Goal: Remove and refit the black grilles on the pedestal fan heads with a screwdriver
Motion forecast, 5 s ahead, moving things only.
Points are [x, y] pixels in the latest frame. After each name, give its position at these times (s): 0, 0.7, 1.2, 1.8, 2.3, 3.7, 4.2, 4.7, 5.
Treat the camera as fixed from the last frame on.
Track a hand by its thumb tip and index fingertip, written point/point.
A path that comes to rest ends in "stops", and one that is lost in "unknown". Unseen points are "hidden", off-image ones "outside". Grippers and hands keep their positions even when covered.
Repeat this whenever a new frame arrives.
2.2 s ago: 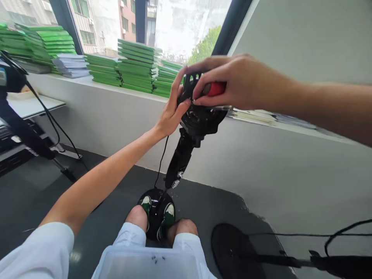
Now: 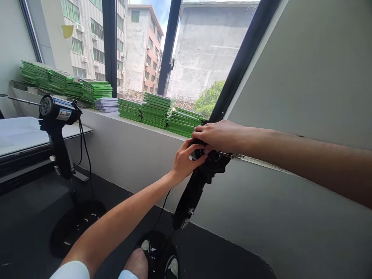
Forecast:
red-handled screwdriver: hidden hidden hidden [252, 142] [245, 147] [256, 185] [239, 209] [222, 232] [261, 186]
small metal screw: hidden hidden hidden hidden hidden [200, 151] [213, 218] [210, 222] [232, 172]
left hand: [204, 153]/[206, 149] [205, 150]/[205, 144] [205, 149]/[205, 149] [203, 152]/[202, 153] [202, 153]/[202, 153] [196, 145]/[195, 145] [214, 212]/[208, 214] [207, 207]/[207, 211] [187, 150]/[187, 144]
right hand: [208, 145]/[199, 143] [204, 146]/[197, 140] [201, 140]/[196, 132] [258, 130]/[255, 126] [247, 144]/[235, 140] [274, 200]/[261, 188] [245, 251]/[231, 237] [218, 221]/[218, 223] [237, 174]/[236, 174]

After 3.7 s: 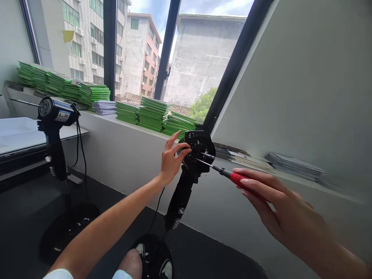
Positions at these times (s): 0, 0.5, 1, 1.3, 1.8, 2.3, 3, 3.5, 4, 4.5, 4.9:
red-handled screwdriver: [234, 177] [220, 197] [206, 217] [238, 178] hidden hidden hidden hidden hidden hidden [201, 142]
small metal screw: [191, 150] [199, 206] [197, 210] [216, 167] [200, 158] [190, 153] [190, 152] hidden hidden hidden hidden
left hand: [187, 145]/[187, 145] [199, 200]/[195, 204] [193, 196]/[195, 202] [179, 149]/[179, 144] [185, 146]/[187, 135] [188, 154]/[187, 137] [189, 154]/[188, 137] [190, 155]/[188, 137] [190, 154]/[188, 137] [189, 154]/[186, 139] [193, 155]/[194, 150]
right hand: [248, 190]/[236, 179] [223, 231]/[212, 219] [204, 210]/[203, 210] [219, 169]/[219, 168] [195, 149]/[194, 151] [191, 148]/[193, 152] [192, 150]/[193, 154] [194, 148]/[196, 154] [196, 147]/[196, 152] [194, 146]/[195, 151] [191, 149]/[196, 140]

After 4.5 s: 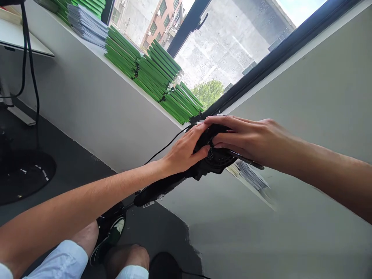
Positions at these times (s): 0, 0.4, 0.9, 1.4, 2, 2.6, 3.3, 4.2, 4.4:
red-handled screwdriver: hidden [232, 136] [258, 144] [325, 166] [310, 168] [292, 184] [296, 181] [279, 158] [282, 153]
left hand: [207, 146]/[214, 125] [210, 148]/[216, 142] [212, 145]/[212, 147] [213, 147]/[214, 147] [213, 148]/[215, 148] [212, 147]/[216, 146] [209, 145]/[212, 144] [208, 134]/[211, 130] [209, 132]/[212, 121]
right hand: [225, 139]/[218, 144] [212, 139]/[222, 129] [263, 121]/[257, 129] [323, 167]/[352, 180] [302, 168]/[319, 184] [284, 188]/[293, 197] [290, 186]/[314, 191] [275, 155]/[281, 155] [279, 159]/[282, 151]

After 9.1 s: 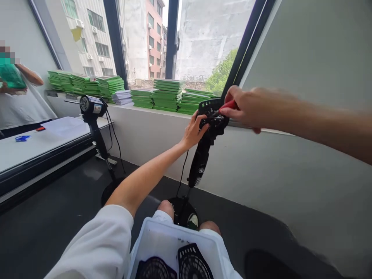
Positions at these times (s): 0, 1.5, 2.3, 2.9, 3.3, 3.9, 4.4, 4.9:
red-handled screwdriver: [228, 106] [227, 110] [227, 108] [216, 117] [290, 236] hidden hidden hidden
black round grille: [194, 264] [194, 264] [194, 264] [194, 264] [194, 264] outside outside outside
black round grille: [156, 270] [156, 270] [156, 270] [156, 270] [156, 270] outside outside outside
left hand: [208, 122]/[206, 116] [207, 125]/[204, 117] [207, 125]/[205, 117] [207, 123]/[204, 114] [177, 258]/[184, 257] outside/[157, 276] outside outside
right hand: [220, 108]/[231, 105] [218, 111]/[231, 108] [217, 106]/[237, 109] [206, 121]/[221, 105] [272, 224]/[274, 216] outside outside outside

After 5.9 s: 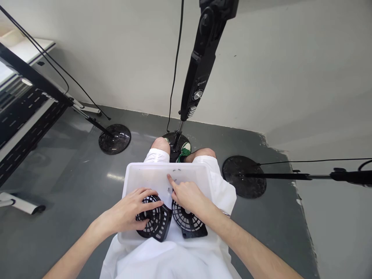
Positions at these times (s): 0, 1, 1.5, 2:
black round grille: [154, 218] hidden hidden [165, 225]
left hand: [141, 215]/[163, 205] [172, 178]/[183, 168] unknown

